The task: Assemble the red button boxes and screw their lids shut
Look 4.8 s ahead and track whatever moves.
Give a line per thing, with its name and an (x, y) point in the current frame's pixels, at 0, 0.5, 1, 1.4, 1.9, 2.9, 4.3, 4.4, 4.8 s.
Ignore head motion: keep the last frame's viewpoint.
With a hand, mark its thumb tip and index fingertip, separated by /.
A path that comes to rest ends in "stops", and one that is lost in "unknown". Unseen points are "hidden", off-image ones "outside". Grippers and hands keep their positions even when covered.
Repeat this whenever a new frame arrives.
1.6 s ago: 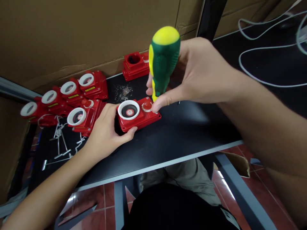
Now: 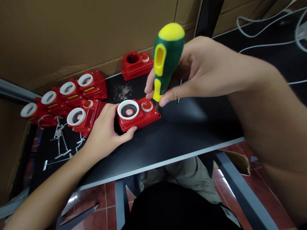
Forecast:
green and yellow screwdriver: (166, 64) (162, 65) (160, 68) (155, 68) (156, 69) (157, 73) (169, 67) (169, 71) (155, 64)
right hand: (158, 110)/(150, 99) (155, 114)/(145, 100) (151, 116)/(142, 96) (137, 104)/(147, 97) (134, 96)/(149, 96) (136, 92)/(142, 95) (139, 85)/(134, 89) (145, 84)/(139, 91) (146, 104)/(146, 87)

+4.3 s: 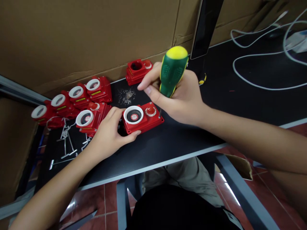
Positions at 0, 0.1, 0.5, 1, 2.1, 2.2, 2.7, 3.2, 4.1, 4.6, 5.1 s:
green and yellow screwdriver: (171, 75) (172, 78) (159, 72) (157, 71) (189, 61) (184, 59) (158, 86) (168, 67) (195, 60) (196, 61) (190, 71)
red button box with white ring: (142, 118) (142, 118) (140, 117) (140, 116) (136, 114) (139, 113) (141, 115) (140, 119) (145, 122) (141, 117) (141, 118)
left hand: (139, 130)/(130, 117) (139, 130)/(130, 118) (137, 128)/(127, 117) (136, 128)/(126, 118) (140, 135)/(126, 106) (138, 134)/(127, 108) (130, 129)/(133, 120) (132, 126)/(134, 110) (141, 136)/(135, 123) (138, 129)/(129, 119) (138, 129)/(129, 118)
right hand: (145, 89)/(140, 92) (150, 88)/(145, 95) (151, 106)/(150, 91) (145, 109)/(149, 90) (188, 70)/(196, 71) (181, 73)/(188, 74) (155, 99)/(150, 98) (164, 79)/(161, 77) (196, 68)/(191, 66) (195, 67)/(193, 68) (186, 78)/(188, 78)

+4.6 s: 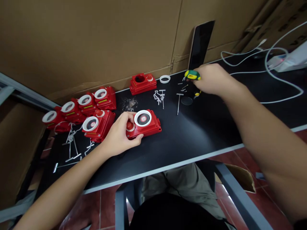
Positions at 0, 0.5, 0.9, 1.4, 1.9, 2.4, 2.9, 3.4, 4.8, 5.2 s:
green and yellow screwdriver: (193, 75) (188, 84) (188, 84) (174, 96) (179, 112) (174, 121) (171, 121) (174, 97) (162, 112) (163, 115)
small silver screw: hidden hidden hidden hidden (166, 120) (162, 126) (160, 127) stops
left hand: (141, 135)/(133, 125) (141, 135)/(133, 124) (142, 136)/(134, 125) (146, 137)/(136, 126) (145, 136)/(146, 121) (143, 135)/(148, 124) (145, 134)/(146, 126) (142, 133)/(145, 123) (149, 132)/(147, 114) (148, 133)/(148, 118)
right hand: (192, 81)/(191, 81) (184, 90)/(186, 90) (185, 90)/(185, 88) (165, 104)/(168, 101) (168, 123)/(167, 118) (166, 127)/(165, 125) (164, 128)/(164, 126) (163, 114)/(167, 109) (151, 128)/(150, 119) (152, 129)/(147, 117)

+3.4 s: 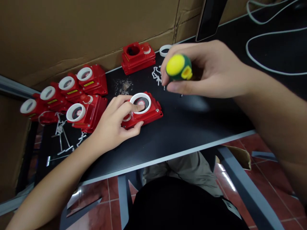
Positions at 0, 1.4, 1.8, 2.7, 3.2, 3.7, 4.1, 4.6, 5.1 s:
green and yellow screwdriver: (179, 68) (161, 94) (163, 97) (160, 96) (161, 96) (174, 54) (196, 42) (186, 54) (189, 57)
left hand: (138, 121)/(141, 110) (146, 120)/(142, 98) (144, 121)/(143, 103) (140, 119)/(148, 111) (140, 121)/(144, 107) (144, 120)/(141, 99) stops
right hand: (162, 95)/(169, 89) (147, 115)/(146, 103) (149, 116)/(143, 101) (148, 117)/(142, 105) (149, 115)/(144, 103) (159, 78)/(157, 78) (199, 43)/(171, 65) (172, 84)/(158, 87) (168, 93)/(158, 91)

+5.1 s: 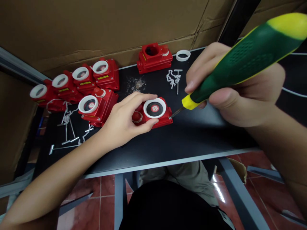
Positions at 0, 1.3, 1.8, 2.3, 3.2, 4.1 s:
green and yellow screwdriver: (237, 65) hidden (172, 69) (170, 69) (167, 69) (174, 66)
red button box with white ring: (152, 114) (145, 109) (145, 110) (144, 108) stops
small silver screw: (170, 118) hidden (162, 112) stops
left hand: (155, 119)/(156, 100) (146, 113)/(146, 95) (150, 119)/(143, 91) (147, 117)/(141, 91) stops

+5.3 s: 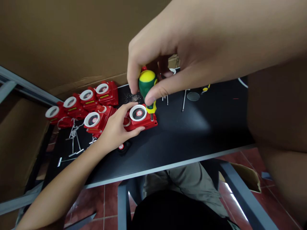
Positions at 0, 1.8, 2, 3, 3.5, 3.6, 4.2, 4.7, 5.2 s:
right hand: (142, 99)/(134, 90) (132, 93)/(144, 75) unknown

